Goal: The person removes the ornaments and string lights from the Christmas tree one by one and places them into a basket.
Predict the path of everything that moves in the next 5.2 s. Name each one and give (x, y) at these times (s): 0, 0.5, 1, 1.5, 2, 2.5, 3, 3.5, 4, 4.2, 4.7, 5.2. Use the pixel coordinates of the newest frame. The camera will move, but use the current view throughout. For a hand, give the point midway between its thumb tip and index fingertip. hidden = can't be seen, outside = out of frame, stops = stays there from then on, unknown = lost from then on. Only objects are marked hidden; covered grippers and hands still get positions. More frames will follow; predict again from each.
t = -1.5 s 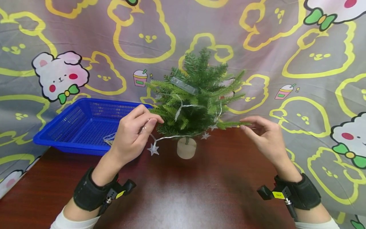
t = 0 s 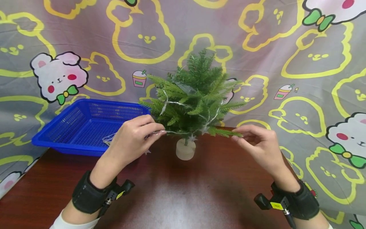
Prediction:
star string lights: (177, 132) (177, 132) (178, 132) (180, 132) (180, 130) (181, 128) (180, 128) (179, 126) (181, 125) (181, 126) (182, 123) (184, 123)
left hand: (163, 132) (163, 131) (161, 138) (166, 135) (167, 125) (162, 124) (161, 121) (161, 118) (165, 131) (167, 133) (173, 125) (180, 123)
right hand: (235, 136) (230, 141) (231, 138) (247, 110) (238, 110) (235, 116) (231, 120) (230, 120) (228, 122) (227, 122) (226, 123) (238, 115)

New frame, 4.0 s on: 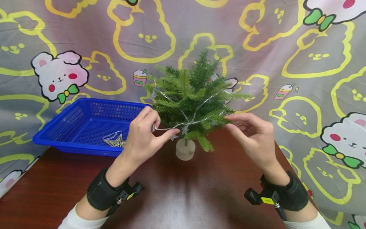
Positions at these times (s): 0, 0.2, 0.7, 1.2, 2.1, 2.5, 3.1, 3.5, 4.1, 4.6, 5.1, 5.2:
star string lights: (181, 125) (182, 125) (183, 122) (185, 122) (184, 120) (179, 120) (177, 119) stops
left hand: (166, 131) (168, 132) (174, 124) (180, 122) (176, 119) (172, 119) (167, 116) (164, 117) (161, 112) (161, 113) (167, 122) (168, 123)
right hand: (228, 122) (227, 122) (226, 123) (239, 115) (232, 114) (231, 119) (229, 124) (225, 130) (219, 133) (228, 130) (236, 117) (234, 117)

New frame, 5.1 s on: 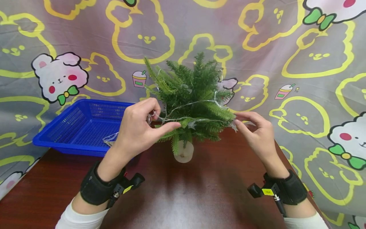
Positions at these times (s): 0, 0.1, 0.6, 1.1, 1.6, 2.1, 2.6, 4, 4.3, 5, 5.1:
star string lights: (173, 119) (173, 119) (175, 118) (179, 116) (179, 123) (179, 129) (180, 131) (182, 138) stops
left hand: (166, 122) (167, 124) (169, 123) (170, 109) (165, 108) (160, 118) (173, 117) (172, 138) (172, 140) stops
right hand: (236, 117) (234, 117) (231, 121) (229, 127) (226, 133) (224, 136) (221, 138) (209, 143) (224, 129) (231, 108) (230, 107)

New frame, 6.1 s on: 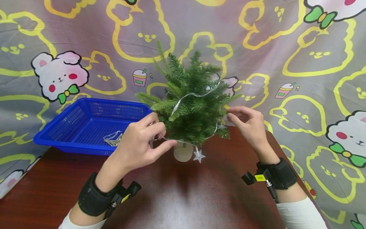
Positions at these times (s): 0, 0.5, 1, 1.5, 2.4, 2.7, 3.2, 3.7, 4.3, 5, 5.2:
star string lights: (181, 141) (180, 142) (176, 146) (174, 150) (175, 141) (176, 140) (176, 140) (176, 138) stops
left hand: (167, 142) (162, 140) (162, 135) (163, 132) (161, 155) (161, 152) (161, 141) (167, 149) (159, 141) stops
right hand: (228, 113) (228, 118) (226, 126) (223, 131) (219, 135) (217, 137) (215, 139) (214, 140) (210, 143) (227, 134) (233, 130)

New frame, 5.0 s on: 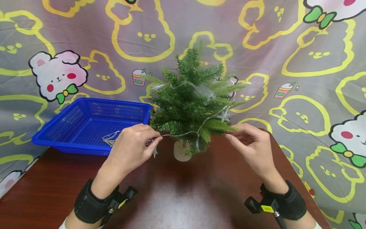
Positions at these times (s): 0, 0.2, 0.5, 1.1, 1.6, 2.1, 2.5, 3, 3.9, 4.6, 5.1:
left hand: (161, 139) (161, 140) (163, 139) (165, 138) (165, 137) (160, 135) (160, 133) (172, 126) (168, 135) (177, 126) (169, 135)
right hand: (227, 134) (233, 129) (233, 123) (228, 125) (225, 130) (223, 134) (222, 136) (220, 138) (217, 141) (215, 143) (215, 143)

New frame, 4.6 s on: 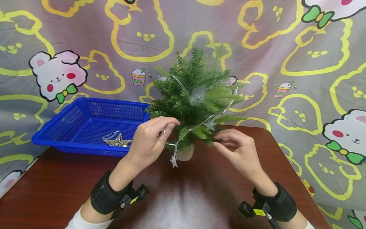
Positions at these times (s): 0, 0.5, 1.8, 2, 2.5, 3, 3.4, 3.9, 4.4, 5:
star string lights: (181, 137) (181, 129) (179, 123) (179, 121) (179, 123) (179, 119) (180, 121) (179, 119) stops
left hand: (177, 125) (169, 134) (170, 124) (176, 125) (167, 121) (168, 120) (169, 122) (162, 121) (160, 117) (157, 114)
right hand: (215, 142) (215, 142) (209, 148) (208, 148) (223, 140) (234, 122) (229, 117) (229, 119) (228, 122) (228, 126)

